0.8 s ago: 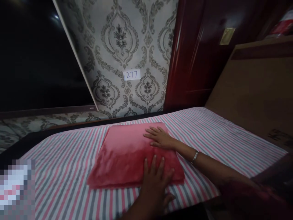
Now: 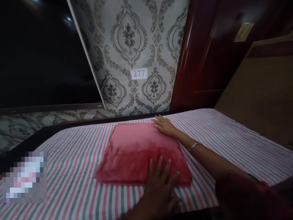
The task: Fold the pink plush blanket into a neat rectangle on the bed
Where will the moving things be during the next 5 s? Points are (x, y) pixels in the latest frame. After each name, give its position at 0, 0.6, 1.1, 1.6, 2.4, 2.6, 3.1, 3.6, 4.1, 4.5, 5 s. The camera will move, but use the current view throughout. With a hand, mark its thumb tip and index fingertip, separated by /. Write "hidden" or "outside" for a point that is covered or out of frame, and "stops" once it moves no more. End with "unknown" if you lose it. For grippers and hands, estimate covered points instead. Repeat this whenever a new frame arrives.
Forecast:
left hand: (177, 200)/(177, 173) (156, 192)/(155, 167) (132, 182)/(132, 163) (134, 191)/(130, 167) (105, 151)/(115, 141) (124, 135)/(131, 133) (129, 143)/(134, 137) (148, 136)/(152, 135) (153, 134)/(157, 133) (169, 139)/(173, 139) (162, 136)/(165, 130)
right hand: (153, 126)/(151, 121) (147, 131)/(145, 125) (124, 150)/(119, 143) unknown

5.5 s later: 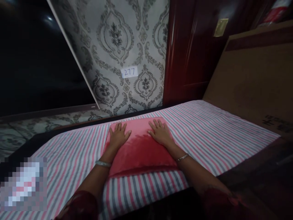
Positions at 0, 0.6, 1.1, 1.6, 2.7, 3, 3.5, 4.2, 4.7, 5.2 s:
left hand: (130, 131)/(126, 124) (114, 137)/(112, 131) (112, 137)/(106, 136) (113, 133)/(107, 127) (130, 135)/(133, 128) (130, 135)/(132, 128) (144, 121)/(148, 121) (160, 117)/(164, 118) (162, 124)/(166, 124) (159, 115)/(162, 115)
right hand: (148, 131)/(150, 123) (156, 133)/(155, 125) (166, 134)/(166, 129) (164, 128)/(164, 118) (116, 170)/(107, 161) (121, 195)/(107, 181) (136, 145)/(130, 138) (154, 137)/(147, 132) (171, 173)/(156, 154) (169, 141)/(161, 138)

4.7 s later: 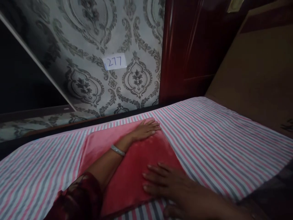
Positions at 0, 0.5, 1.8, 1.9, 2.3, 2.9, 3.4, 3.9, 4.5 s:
left hand: (156, 131)/(161, 129) (151, 121)/(156, 119) (133, 127)/(145, 127) (129, 141)/(144, 138) (131, 151)/(139, 140) (108, 143)/(116, 135) (101, 144)/(105, 134) (152, 152)/(155, 135) (174, 183)/(180, 160)
right hand: (164, 217)/(143, 184) (163, 168)/(151, 158) (130, 193)/(118, 175) (123, 195)/(110, 179) (111, 208)/(99, 190) (98, 208)/(88, 192) outside/(77, 206) (156, 142)/(147, 137) (141, 131)/(137, 124)

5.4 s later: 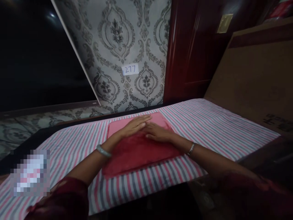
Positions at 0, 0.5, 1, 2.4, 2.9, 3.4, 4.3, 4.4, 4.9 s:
left hand: (147, 124)/(153, 118) (141, 128)/(145, 123) (127, 132)/(131, 127) (143, 124)/(147, 122) (162, 124)/(166, 121) (161, 122)/(168, 123) (153, 112)/(153, 112) (151, 114)/(154, 113) (143, 135)/(150, 129)
right hand: (145, 135)/(139, 127) (148, 190)/(132, 173) (123, 172)/(114, 157) (147, 181)/(130, 163) (161, 181)/(148, 173) (152, 142)/(146, 140) (154, 148)/(145, 143) (153, 148)/(144, 143) (139, 164)/(129, 153)

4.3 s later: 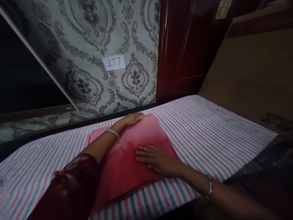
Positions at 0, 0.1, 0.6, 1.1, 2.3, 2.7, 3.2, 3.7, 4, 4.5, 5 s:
pink plush blanket: (131, 156) (131, 156) (131, 156) (131, 156) (131, 156) (131, 156) (131, 156) (131, 156) (131, 156) (131, 152) (114, 142)
left hand: (144, 117)/(145, 115) (142, 120)/(146, 117) (133, 148)/(141, 138) (114, 126)/(117, 122) (116, 171)/(118, 152) (107, 174)/(111, 155) (86, 179)/(86, 164) (87, 176)/(84, 164) (77, 202)/(77, 180) (91, 203)/(98, 184) outside/(9, 119)
right hand: (146, 167)/(136, 159) (145, 168)/(134, 160) (128, 191)/(115, 177) (126, 189)/(115, 176) (146, 160)/(140, 146) (152, 162)/(146, 149) unknown

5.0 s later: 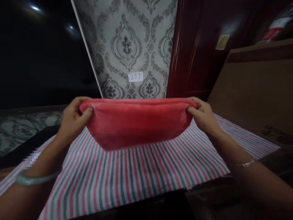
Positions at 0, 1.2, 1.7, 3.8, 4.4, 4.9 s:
pink plush blanket: (139, 121) (143, 152) (142, 153) (140, 141) stops
left hand: (94, 106)/(94, 100) (119, 125)/(117, 126) (138, 136)/(133, 129) unknown
right hand: (185, 107)/(181, 103) (161, 122)/(162, 120) (145, 131)/(145, 126) (165, 127)/(167, 124) (152, 147)/(153, 136) (146, 145)/(138, 138)

